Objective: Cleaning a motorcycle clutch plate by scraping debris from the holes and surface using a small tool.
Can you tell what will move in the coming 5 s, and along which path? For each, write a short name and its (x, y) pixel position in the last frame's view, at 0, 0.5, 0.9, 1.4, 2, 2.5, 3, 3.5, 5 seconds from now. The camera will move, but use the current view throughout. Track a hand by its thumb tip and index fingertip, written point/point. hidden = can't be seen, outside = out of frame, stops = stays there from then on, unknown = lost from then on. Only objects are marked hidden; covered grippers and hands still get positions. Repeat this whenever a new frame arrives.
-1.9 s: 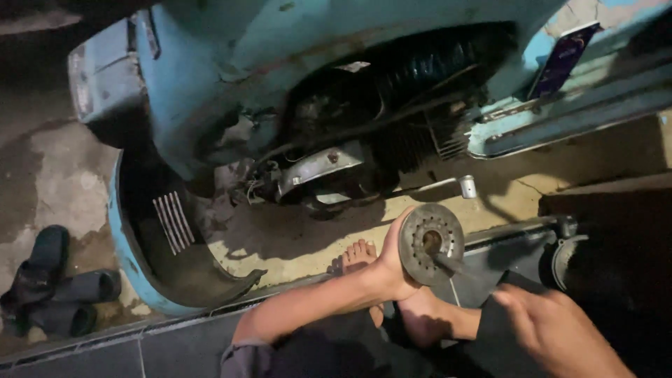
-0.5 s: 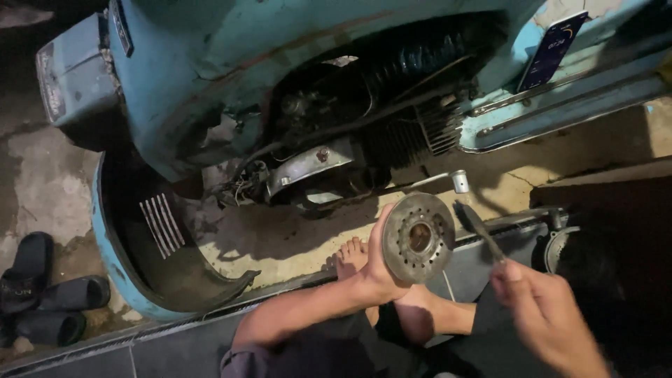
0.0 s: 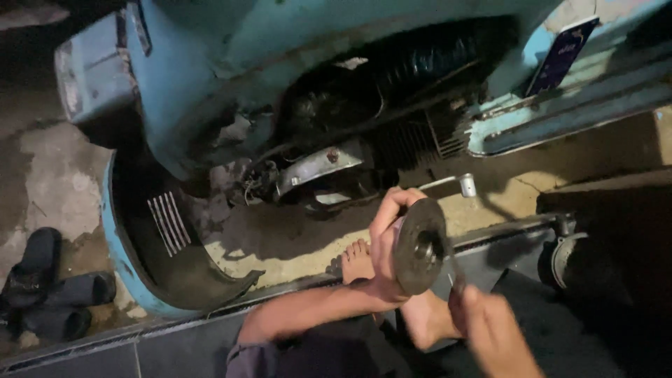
round metal clutch plate: (420, 247) (426, 257) (407, 257) (423, 250) (456, 264) (435, 249) (441, 252) (431, 244) (437, 251)
small cleaning brush: (455, 269) (452, 262) (440, 290) (481, 235) (587, 255) (518, 248) (476, 257) (470, 273) (477, 265)
left hand: (407, 221)/(424, 214) (407, 241)/(417, 229) (396, 239)/(403, 228) (397, 223)/(421, 220) (435, 223)/(460, 237) (425, 274)/(438, 213) (447, 245)/(456, 242) (440, 234)/(444, 227) (434, 234)/(446, 228)
right hand: (467, 295)/(455, 324) (459, 292)/(441, 316) (451, 308)/(441, 338) (457, 267)/(439, 264) (513, 278)/(506, 271) (534, 282)/(509, 255) (488, 288)/(475, 286) (485, 298)/(471, 302) (500, 287)/(493, 288)

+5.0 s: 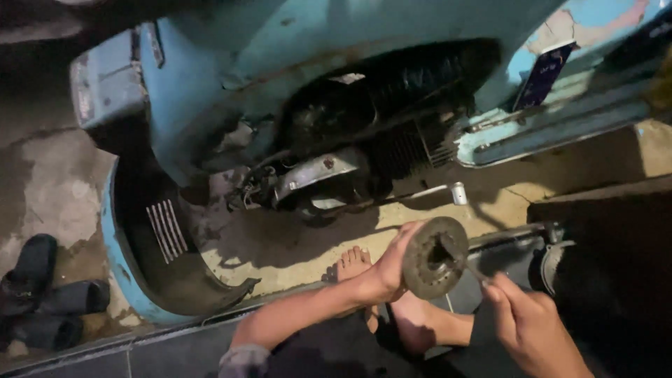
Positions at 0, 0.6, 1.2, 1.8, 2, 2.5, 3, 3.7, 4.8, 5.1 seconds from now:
round metal clutch plate: (435, 257) (438, 258) (428, 247) (419, 245) (418, 250) (438, 255) (432, 251) (444, 253) (433, 248) (439, 246)
small cleaning brush: (474, 272) (473, 266) (465, 262) (461, 270) (465, 290) (458, 283) (471, 292) (455, 284) (474, 288) (472, 272)
left hand: (432, 240)/(444, 235) (430, 233)/(445, 236) (439, 247)/(436, 238) (431, 248)/(421, 226) (421, 262)/(422, 231) (426, 231)/(439, 229) (426, 231)/(439, 221) (433, 229)/(444, 220) (436, 248)/(438, 225) (445, 254)/(447, 211)
right hand: (497, 293)/(489, 294) (492, 292)/(484, 296) (479, 300)/(466, 311) (476, 311)/(468, 321) (485, 315)/(476, 318) (481, 307)/(475, 311) (493, 314)/(487, 309) (479, 306)/(470, 305) (501, 314)/(494, 328) (485, 302)/(475, 321)

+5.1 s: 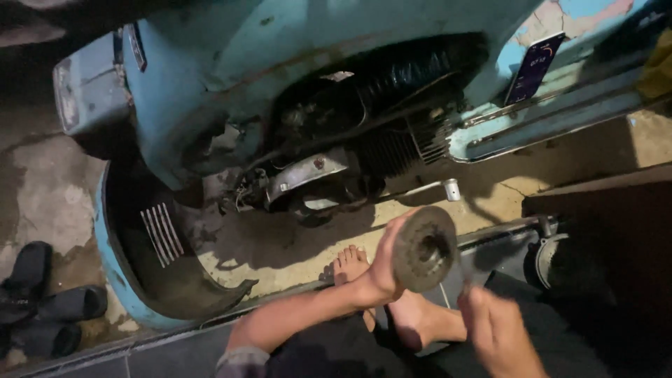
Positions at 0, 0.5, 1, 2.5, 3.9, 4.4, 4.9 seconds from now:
round metal clutch plate: (424, 249) (422, 254) (404, 241) (422, 256) (412, 251) stops
small cleaning brush: (461, 273) (455, 261) (444, 274) (444, 276) (446, 282) (454, 293) (446, 310)
left hand: (430, 256)/(431, 214) (413, 227)/(431, 241) (420, 259)/(408, 210) (429, 241)/(435, 249) (429, 245)/(418, 243) (431, 250)/(422, 246) (429, 251)/(421, 241)
right hand: (474, 303)/(465, 322) (465, 288)/(456, 306) (460, 299)/(454, 316) (459, 297)/(449, 316) (459, 310)/(452, 331) (471, 321)/(467, 339) (480, 334)/(474, 345)

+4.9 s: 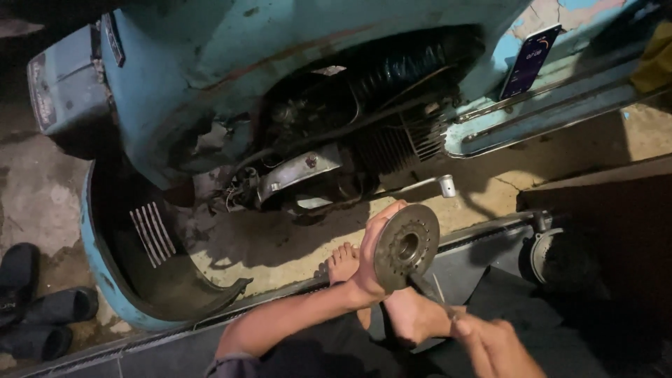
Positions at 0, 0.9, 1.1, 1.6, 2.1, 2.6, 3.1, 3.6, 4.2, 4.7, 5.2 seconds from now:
round metal clutch plate: (406, 247) (407, 245) (407, 244) (409, 246) (412, 248) (421, 259) (434, 268) (434, 266) (432, 266) (430, 262) (427, 264)
small cleaning brush: (442, 305) (440, 301) (433, 309) (458, 286) (459, 282) (454, 282) (471, 276) (452, 290) (439, 299) (465, 268) (453, 291)
left hand: (424, 247)/(416, 237) (419, 258)/(402, 209) (423, 261)/(401, 208) (413, 261)/(404, 210) (425, 256)/(408, 210) (427, 268)/(420, 219) (426, 272)/(437, 235) (426, 274)/(437, 235) (423, 269)/(434, 232) (421, 272)/(427, 230) (418, 267)/(428, 228)
right hand: (476, 328)/(470, 339) (472, 325)/(464, 331) (470, 332)/(459, 337) (478, 309)/(476, 327) (480, 321)/(471, 328) (483, 300)/(476, 315) (492, 310)/(472, 301) (501, 308)/(484, 307) (491, 314)/(466, 310) (488, 314)/(482, 323) (490, 311)/(481, 322)

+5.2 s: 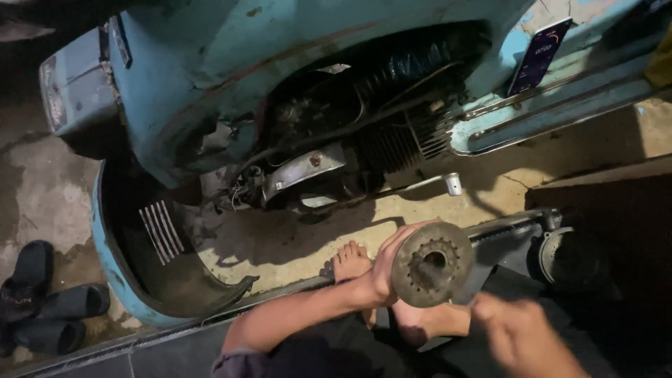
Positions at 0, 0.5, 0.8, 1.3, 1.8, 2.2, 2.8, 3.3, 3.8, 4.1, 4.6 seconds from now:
round metal clutch plate: (432, 264) (428, 261) (424, 259) (426, 258) (427, 265) (425, 265) (430, 264) (428, 267) (417, 253) (430, 267) (419, 259)
small cleaning brush: (458, 291) (461, 306) (455, 304) (441, 300) (452, 291) (452, 290) (460, 283) (478, 278) (501, 303) (470, 274) (455, 293)
left hand: (423, 266)/(433, 226) (431, 262)/(432, 230) (428, 263)/(429, 230) (429, 259)/(430, 228) (429, 257)/(430, 243) (431, 258)/(428, 252) (435, 258)/(426, 256) (437, 260)/(430, 261) (427, 260)/(425, 223) (417, 233)/(427, 257) (415, 233)/(420, 247)
right hand: (495, 311)/(486, 322) (482, 322)/(481, 341) (476, 318)/(476, 342) (463, 316)/(462, 334) (487, 315)/(475, 321) (479, 307)/(476, 330) (476, 312)/(474, 329) (508, 306)/(496, 319) (517, 333)/(497, 342) (482, 303)/(470, 319) (467, 314)/(457, 319)

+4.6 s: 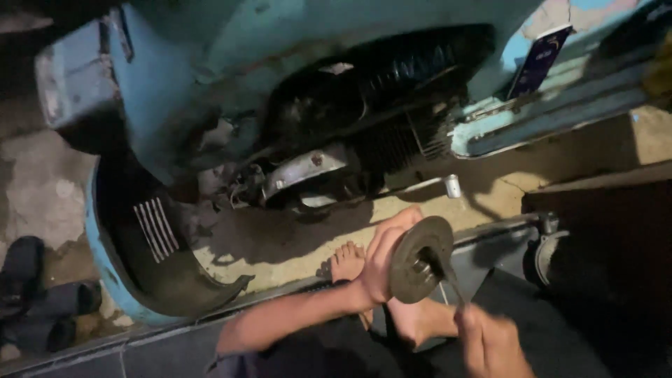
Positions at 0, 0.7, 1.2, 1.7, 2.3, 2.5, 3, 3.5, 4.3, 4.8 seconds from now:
round metal clutch plate: (421, 259) (425, 253) (412, 253) (412, 244) (410, 241) (414, 245) (416, 245) (413, 244) (425, 258) (434, 277)
small cleaning brush: (456, 294) (463, 263) (455, 276) (460, 268) (438, 304) (440, 308) (450, 298) (475, 262) (459, 301) (498, 314)
left hand: (417, 233)/(422, 248) (424, 244)/(417, 222) (418, 242)/(418, 235) (419, 244)/(405, 208) (413, 261)/(401, 205) (420, 258)/(411, 209) (422, 259)/(409, 210) (419, 252)/(406, 208) (419, 254)/(405, 211) (410, 253)/(397, 210)
right hand: (468, 315)/(458, 320) (468, 302)/(460, 315) (463, 305)/(454, 318) (465, 311)/(458, 321) (475, 327)/(465, 332) (475, 328)/(465, 330) (483, 319)/(468, 310) (485, 311)/(476, 313) (506, 322)/(494, 309) (537, 325)/(543, 318)

